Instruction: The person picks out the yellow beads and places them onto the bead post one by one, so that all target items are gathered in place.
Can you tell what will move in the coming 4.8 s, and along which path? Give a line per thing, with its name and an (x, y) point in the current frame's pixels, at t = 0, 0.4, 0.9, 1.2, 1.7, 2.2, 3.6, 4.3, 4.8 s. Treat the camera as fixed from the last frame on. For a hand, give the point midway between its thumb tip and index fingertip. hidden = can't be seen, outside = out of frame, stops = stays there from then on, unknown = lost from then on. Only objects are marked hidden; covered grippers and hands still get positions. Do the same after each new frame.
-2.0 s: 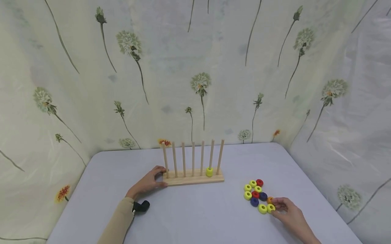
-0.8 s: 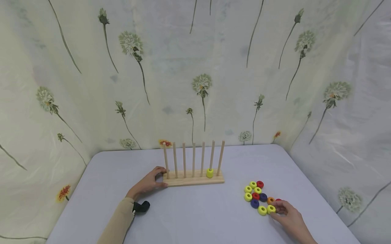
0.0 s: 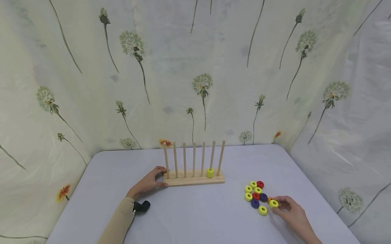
yellow bead: (274, 204) (273, 199) (271, 191) (266, 187) (249, 179) (233, 176) (220, 169) (218, 160) (217, 144)
right hand: (278, 201) (278, 195) (274, 187) (269, 183) (254, 177) (239, 174) (226, 167) (223, 158) (223, 144)

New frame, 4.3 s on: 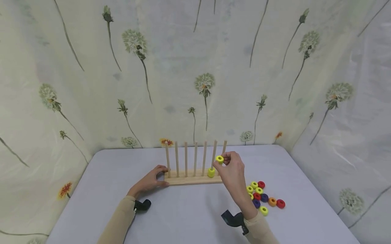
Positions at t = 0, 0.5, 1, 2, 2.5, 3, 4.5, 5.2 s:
yellow bead: (219, 159) (219, 144) (218, 139) (217, 138) (217, 139) (212, 168) stops
right hand: (225, 158) (225, 143) (224, 138) (222, 137) (222, 138) (222, 138) (222, 159) (251, 175)

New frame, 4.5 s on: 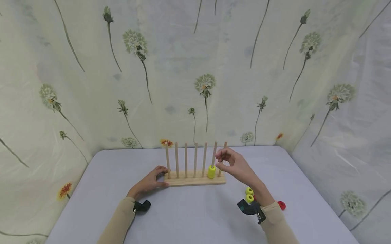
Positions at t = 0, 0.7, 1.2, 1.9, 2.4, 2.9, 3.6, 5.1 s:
yellow bead: (264, 212) (264, 212) (264, 212) (264, 212) (264, 212) (264, 212) (263, 213) (261, 191)
right hand: (223, 160) (251, 176) (267, 188) (270, 203) (269, 207) (268, 209) (268, 210) (264, 187)

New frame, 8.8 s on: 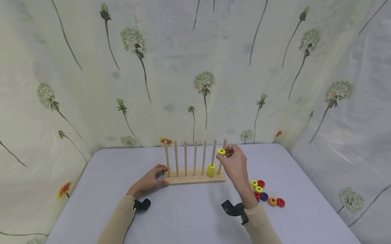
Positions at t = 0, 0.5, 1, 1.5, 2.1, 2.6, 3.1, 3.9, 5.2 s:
yellow bead: (221, 152) (221, 140) (219, 136) (217, 137) (216, 137) (212, 164) stops
right hand: (228, 151) (226, 140) (225, 136) (223, 136) (222, 136) (222, 136) (222, 136) (222, 138) (239, 160)

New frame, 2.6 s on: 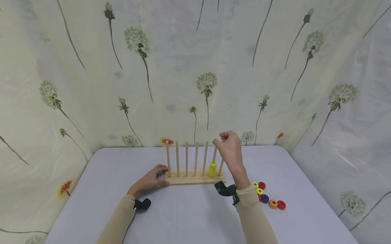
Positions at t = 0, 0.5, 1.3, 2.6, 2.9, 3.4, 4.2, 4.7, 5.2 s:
right hand: (223, 137) (223, 137) (224, 139) (241, 162) (248, 168) (263, 178) (267, 187) stops

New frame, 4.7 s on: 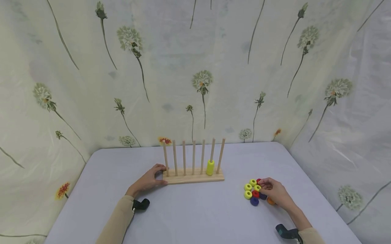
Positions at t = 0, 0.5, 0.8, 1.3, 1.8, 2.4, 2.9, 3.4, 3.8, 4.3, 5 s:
yellow bead: (257, 188) (257, 188) (257, 187) (256, 187) (257, 187) (260, 185) (260, 181) (260, 176) (257, 172) (248, 169) (231, 171)
right hand: (265, 185) (264, 185) (262, 185) (262, 186) (262, 185) (264, 184) (265, 180) (264, 173) (261, 170) (253, 167) (236, 169)

